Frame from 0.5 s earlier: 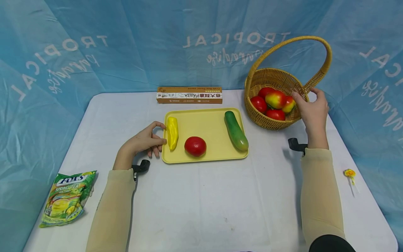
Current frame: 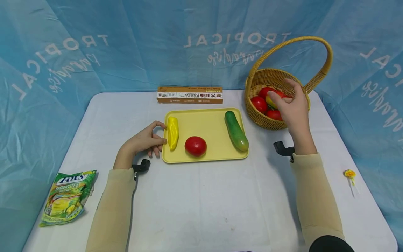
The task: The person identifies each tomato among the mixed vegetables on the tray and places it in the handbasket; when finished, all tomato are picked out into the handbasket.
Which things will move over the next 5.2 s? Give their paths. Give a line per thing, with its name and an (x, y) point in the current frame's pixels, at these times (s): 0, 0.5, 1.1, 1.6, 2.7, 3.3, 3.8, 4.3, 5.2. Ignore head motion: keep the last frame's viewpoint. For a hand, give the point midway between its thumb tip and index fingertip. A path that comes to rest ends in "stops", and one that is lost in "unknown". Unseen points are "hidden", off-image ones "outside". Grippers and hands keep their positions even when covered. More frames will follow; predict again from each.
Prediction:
red and yellow tomato: (196, 146) (196, 146) (196, 146) (196, 146) (199, 135) (235, 102) (274, 85) (299, 84) (303, 97)
right hand: (272, 86) (219, 113) (195, 140) (194, 144) (197, 136) (235, 102) (274, 88) (297, 87) (300, 89)

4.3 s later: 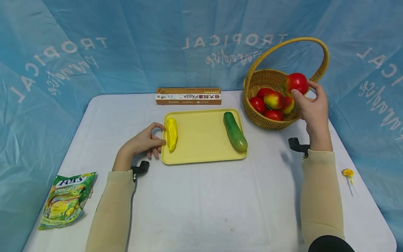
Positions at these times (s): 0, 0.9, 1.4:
red and yellow tomato: (296, 84) (301, 97) (299, 100)

